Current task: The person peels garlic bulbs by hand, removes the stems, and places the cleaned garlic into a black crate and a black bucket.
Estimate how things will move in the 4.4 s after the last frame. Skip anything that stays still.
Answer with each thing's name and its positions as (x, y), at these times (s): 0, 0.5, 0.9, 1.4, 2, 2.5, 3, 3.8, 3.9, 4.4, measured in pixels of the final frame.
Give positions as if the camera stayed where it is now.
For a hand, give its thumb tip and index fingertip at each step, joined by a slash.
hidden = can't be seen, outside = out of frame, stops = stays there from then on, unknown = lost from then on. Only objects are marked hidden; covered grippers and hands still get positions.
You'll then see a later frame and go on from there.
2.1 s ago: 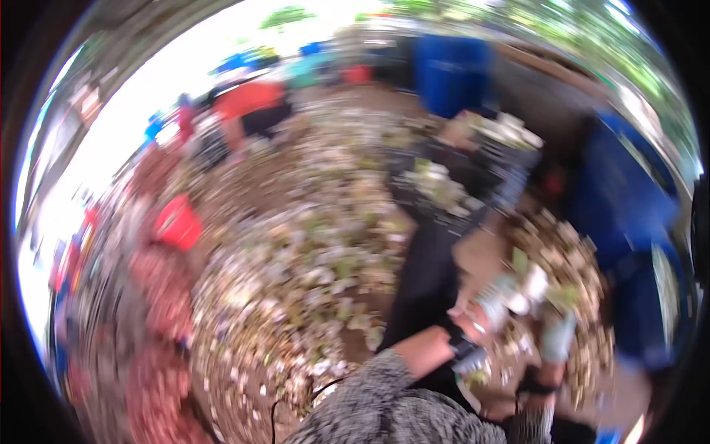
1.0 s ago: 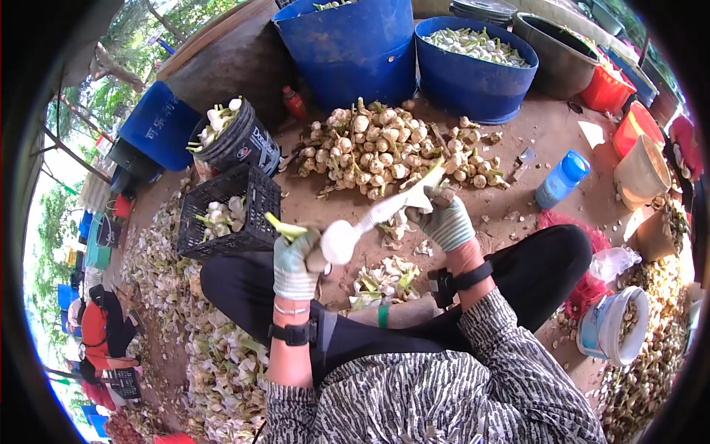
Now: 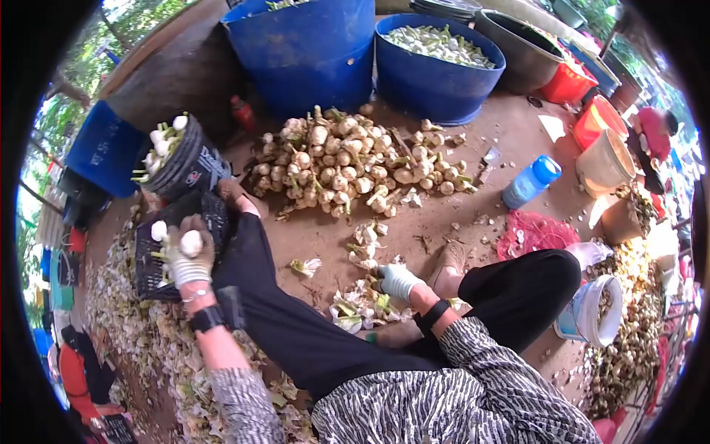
large white garlic bulb with green stem: (192, 243) (374, 272) (373, 264) hidden hidden hidden hidden hidden hidden hidden
garlic bulb with green stem: hidden hidden hidden (406, 202) (377, 257) (367, 266) (368, 257) (360, 256) (350, 254) (352, 260)
left hand: (176, 227)/(190, 223) (373, 252)/(379, 258) (372, 242)/(378, 248) (415, 178)/(395, 167) (389, 266)/(375, 234) (370, 265)/(367, 251) (352, 248)/(370, 251) (350, 247)/(357, 251) (333, 242)/(354, 248) (367, 269)/(350, 250)
right hand: (375, 282)/(374, 274) (430, 188)/(434, 183) (414, 186)/(420, 178) (405, 215)/(406, 201) (388, 239)/(381, 243) (378, 252)/(373, 253) (383, 243)/(376, 244) (381, 241)/(378, 244) (380, 247)/(372, 246) (370, 274)/(363, 264)

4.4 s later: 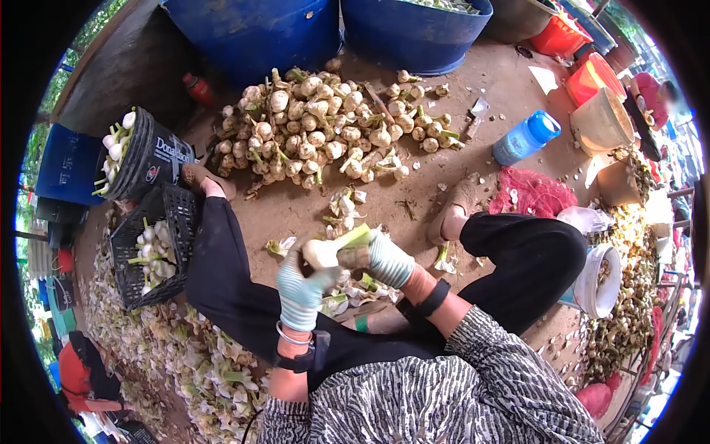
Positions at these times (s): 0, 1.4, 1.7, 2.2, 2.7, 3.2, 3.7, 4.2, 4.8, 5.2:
garlic bulb with green stem: (321, 254) (317, 244) (304, 241) (292, 236) (298, 232) (307, 230) (336, 252) outside hidden hidden
left hand: (338, 266)/(317, 242) (304, 230)/(313, 231) (287, 222)/(301, 225) (263, 224)/(283, 220) (273, 215)/(294, 216) (285, 211)/(300, 214) (321, 235)/(331, 238) outside (304, 255)/(293, 237) (263, 273)/(247, 262)
right hand: (344, 269)/(334, 256) (369, 222)/(364, 222) (353, 264)/(345, 246) (356, 265)/(346, 254) (351, 256)/(351, 240) (355, 257)/(351, 247) (390, 175)/(395, 156) (386, 217)/(392, 209) (306, 222)/(305, 225) (271, 241)/(269, 231)

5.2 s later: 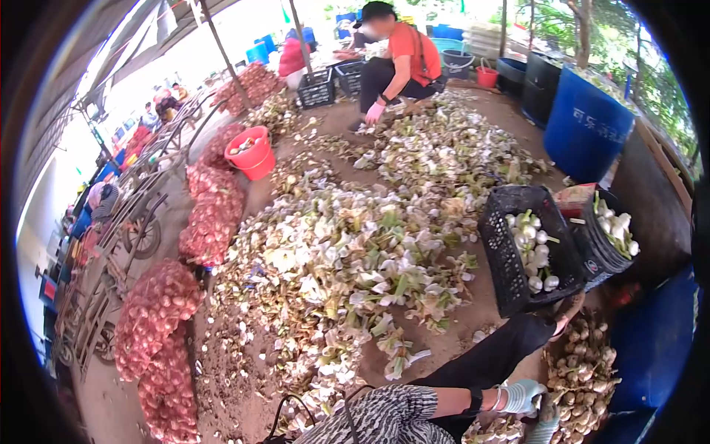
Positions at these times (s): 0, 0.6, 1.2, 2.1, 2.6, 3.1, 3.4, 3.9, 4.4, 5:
garlic bulb with pale stem: hidden hidden hidden hidden (545, 408) (539, 418) (529, 432) (522, 435) (524, 432) (529, 421)
left hand: (532, 410)/(541, 397) (538, 406)/(543, 398) (545, 412)/(552, 401) (537, 413)/(542, 399) (547, 402)/(546, 402) (552, 408)/(549, 410) (538, 428)/(536, 430) (532, 432)/(529, 433) (534, 427)/(533, 427) (538, 419)/(538, 418)
right hand: (535, 402)/(538, 398) (532, 419)/(541, 407) (533, 422)/(544, 413) (533, 416)/(547, 405) (546, 414)/(544, 408) outside/(518, 443) (532, 443)/(526, 440) (514, 439)/(515, 436) (523, 442)/(520, 438) (516, 435)/(517, 430)

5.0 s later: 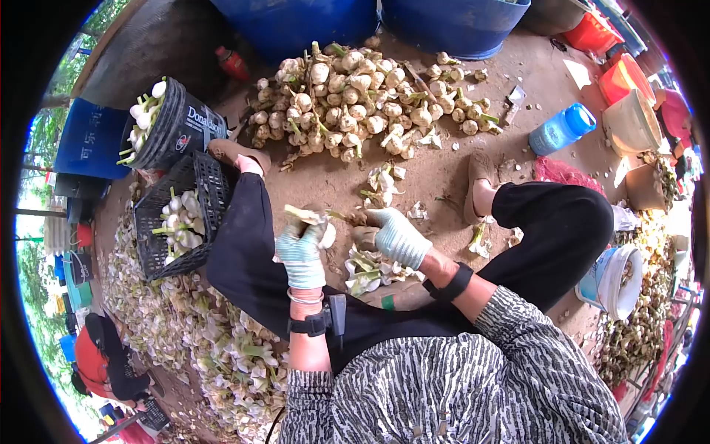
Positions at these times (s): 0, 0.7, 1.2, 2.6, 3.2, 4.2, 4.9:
garlic bulb with pale stem: (323, 234) (328, 231) (337, 223) (361, 204) (356, 222) (344, 233) (347, 235)
garlic bulb with green stem: hidden hidden hidden (372, 189) (365, 206) (350, 202) (357, 222)
left hand: (320, 220)/(320, 217) (310, 221)/(319, 212) (340, 225)/(339, 218) (383, 193)/(373, 180) (379, 213)/(367, 205) (348, 197)/(349, 202) (365, 231)/(358, 221)
right hand: (355, 231)/(351, 227) (353, 230)/(346, 220) (343, 224)/(347, 210) (378, 177)/(373, 169) (385, 211)/(372, 192) (375, 206)/(365, 193) (375, 215)/(374, 206)

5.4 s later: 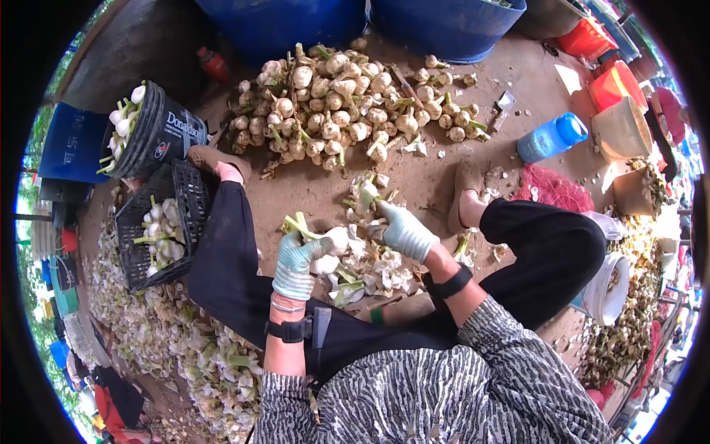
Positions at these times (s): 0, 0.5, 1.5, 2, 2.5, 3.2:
garlic bulb with pale stem: (324, 263) (323, 264) (319, 250) (321, 259) (314, 254) (321, 249)
right hand: (375, 224)/(375, 212) (344, 238)/(342, 228) (360, 239)/(350, 224) (359, 228)/(350, 213) (359, 228)/(353, 212) (364, 237)/(365, 224)

